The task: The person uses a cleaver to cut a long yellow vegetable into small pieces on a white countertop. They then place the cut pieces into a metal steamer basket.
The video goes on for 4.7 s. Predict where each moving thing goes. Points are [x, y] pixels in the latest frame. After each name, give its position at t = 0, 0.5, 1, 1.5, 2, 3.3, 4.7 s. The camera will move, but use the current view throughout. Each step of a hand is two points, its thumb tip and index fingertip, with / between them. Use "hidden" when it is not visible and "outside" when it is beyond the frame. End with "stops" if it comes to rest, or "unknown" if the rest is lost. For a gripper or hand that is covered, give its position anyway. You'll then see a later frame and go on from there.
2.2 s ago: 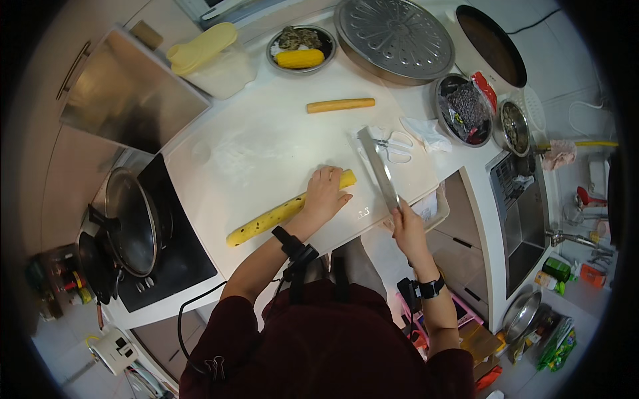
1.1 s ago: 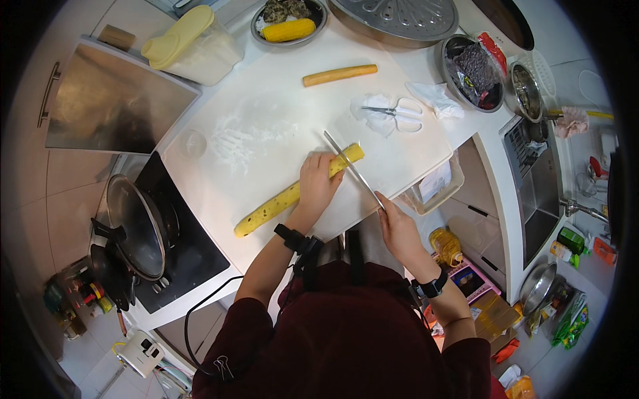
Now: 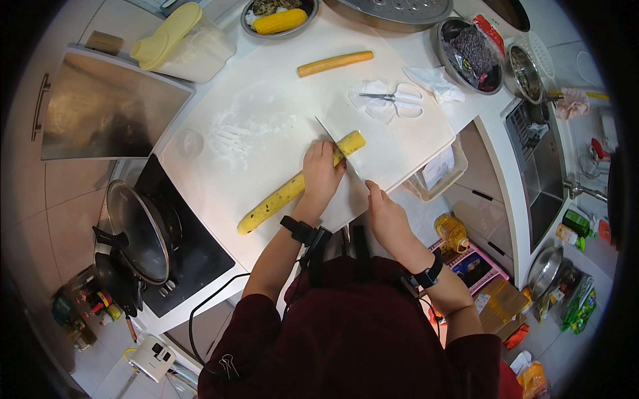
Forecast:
steel cleaver: [342, 158] [338, 151] [397, 134] [397, 163] [378, 153] stops
cut yellow dough piece: [351, 143] [351, 143] [354, 140] [334, 123] [324, 111] [333, 112] [308, 112]
white-handled scissors: [393, 98] [393, 98] [393, 98] [393, 98] [393, 98] [389, 76] [399, 80]
left hand: [340, 161]/[333, 151] [340, 161]/[332, 150] [356, 153]/[349, 133] [333, 118]/[337, 119] [312, 100]/[328, 107] [344, 114]/[332, 111] [319, 113]/[307, 109]
right hand: [375, 208]/[370, 183] [367, 196]/[365, 178] [431, 183]/[427, 162] [438, 183]/[430, 170] [424, 153]/[408, 151] [388, 85]/[387, 76] [342, 87]/[344, 86]

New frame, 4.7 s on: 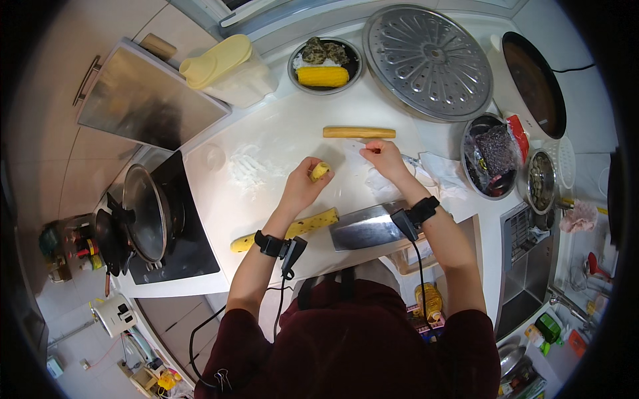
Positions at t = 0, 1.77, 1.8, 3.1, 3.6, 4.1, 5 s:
cut yellow dough piece: [319, 172] [350, 156] [351, 156] hidden [347, 158] stops
perforated metal steamer plate: [427, 62] [427, 62] [427, 62] [427, 62] [421, 61] [525, 79] [522, 83]
left hand: [330, 174]/[321, 166] [345, 166]/[342, 149] [346, 166]/[343, 149] [383, 145]/[378, 123] [395, 134]/[390, 115] [466, 124]/[465, 107] [470, 132]/[468, 115]
right hand: [360, 153]/[364, 151] [358, 163]/[354, 149] [358, 163]/[354, 149] [454, 101]/[457, 85] [409, 68]/[415, 54] [519, 78]/[525, 76] [517, 82]/[521, 78]

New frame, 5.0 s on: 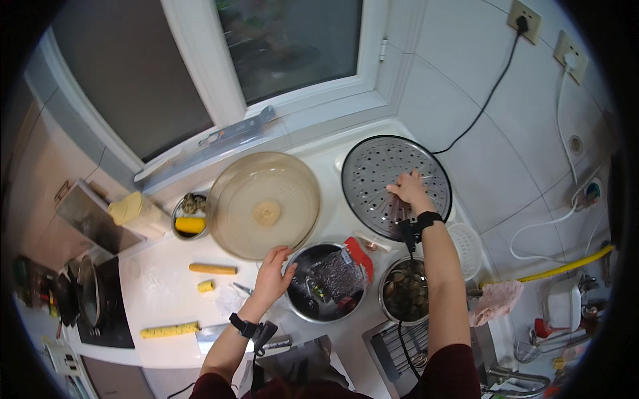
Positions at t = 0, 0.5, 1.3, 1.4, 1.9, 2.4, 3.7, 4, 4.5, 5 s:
cut yellow dough piece: [206, 286] [206, 286] [219, 281] [216, 280] [201, 279] [209, 293] [215, 287] stops
left hand: [295, 265]/[292, 250] [243, 295]/[238, 283] [219, 287]/[218, 275] [216, 283]/[215, 272] [193, 273]/[209, 277] [196, 280]/[217, 292] [211, 287]/[217, 286] [218, 292]/[216, 285] stops
right hand: [388, 189]/[401, 180] [302, 243]/[307, 220] [229, 306]/[224, 298] [229, 307]/[223, 299] [221, 299]/[216, 285] [213, 301]/[209, 287] [213, 281]/[220, 284] [219, 281]/[226, 282] [228, 280]/[232, 278] [224, 292]/[219, 283]

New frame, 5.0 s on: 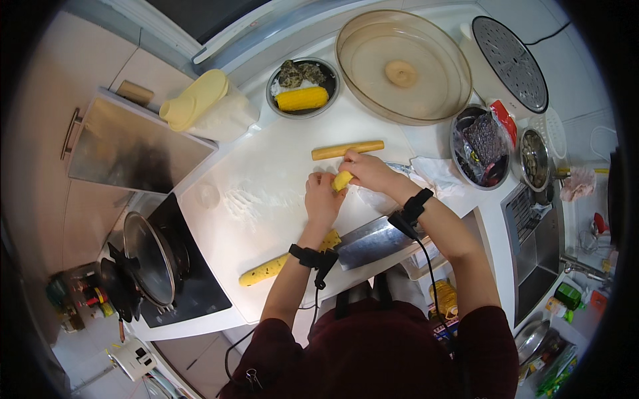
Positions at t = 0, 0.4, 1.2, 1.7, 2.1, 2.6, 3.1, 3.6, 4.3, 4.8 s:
cut yellow dough piece: [342, 180] [342, 182] [341, 186] [343, 188] [346, 190] [346, 190] [348, 191] [349, 188] [434, 162] [520, 124]
small white parchment liner: hidden hidden [334, 183] [334, 186] [338, 190] [339, 190] [341, 189] [356, 181] [432, 170] [518, 131]
left hand: [344, 190]/[333, 177] [345, 196]/[328, 179] [329, 183]/[325, 184] [323, 184]/[323, 184] [328, 196]/[325, 194] [330, 193]/[328, 188] [338, 190]/[331, 185] [350, 195]/[343, 181] [435, 164]/[431, 155] [503, 106]/[508, 118]
right hand: [351, 183]/[343, 172] [352, 185]/[342, 173] [349, 184]/[342, 176] [351, 182]/[345, 177] [354, 186]/[349, 179] [356, 189]/[349, 179] [357, 189]/[351, 180] [361, 188]/[353, 176] [435, 146]/[431, 146] [507, 138]/[523, 107]

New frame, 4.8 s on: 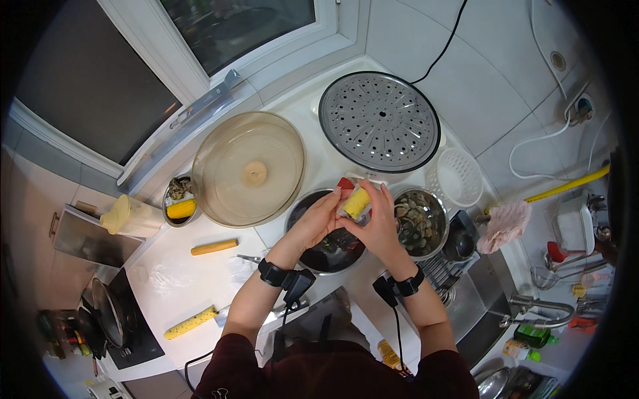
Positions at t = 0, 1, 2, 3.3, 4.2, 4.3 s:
cut yellow dough piece: [356, 202] [388, 169] [390, 141] stops
small white parchment liner: [353, 211] [388, 179] [390, 155] [389, 149] hidden hidden
left hand: [335, 188]/[355, 194] [380, 158]/[389, 161] [385, 120]/[398, 133] [259, 189]/[268, 179] [212, 320]/[202, 306] [215, 317]/[206, 303]
right hand: [342, 221]/[362, 181] [380, 183]/[402, 143] [407, 124]/[397, 131] [412, 200]/[402, 187] [297, 316]/[281, 305] [302, 326]/[287, 315]

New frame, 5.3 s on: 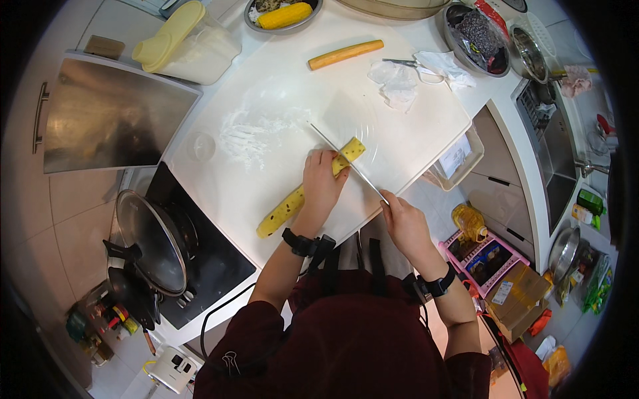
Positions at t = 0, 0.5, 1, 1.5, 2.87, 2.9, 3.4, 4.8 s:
steel cleaver: [348, 163] [342, 160] [372, 134] [423, 145] [418, 127] stops
cut yellow dough piece with dark specks: hidden [352, 150] [352, 150] [349, 147] [383, 150] [385, 145] [432, 115] [442, 75]
left hand: [344, 170]/[335, 157] [345, 171]/[336, 156] [353, 164]/[341, 143] [351, 156]/[342, 141] [397, 160]/[376, 143] [399, 157]/[378, 140] [436, 128]/[427, 108] [380, 79]/[375, 80]
right hand: [383, 207]/[383, 195] [375, 203]/[378, 195] [411, 187]/[411, 170] [461, 156]/[454, 137] [398, 151]/[382, 138] [400, 146]/[384, 133] [438, 131]/[428, 105] [442, 89]/[433, 71]

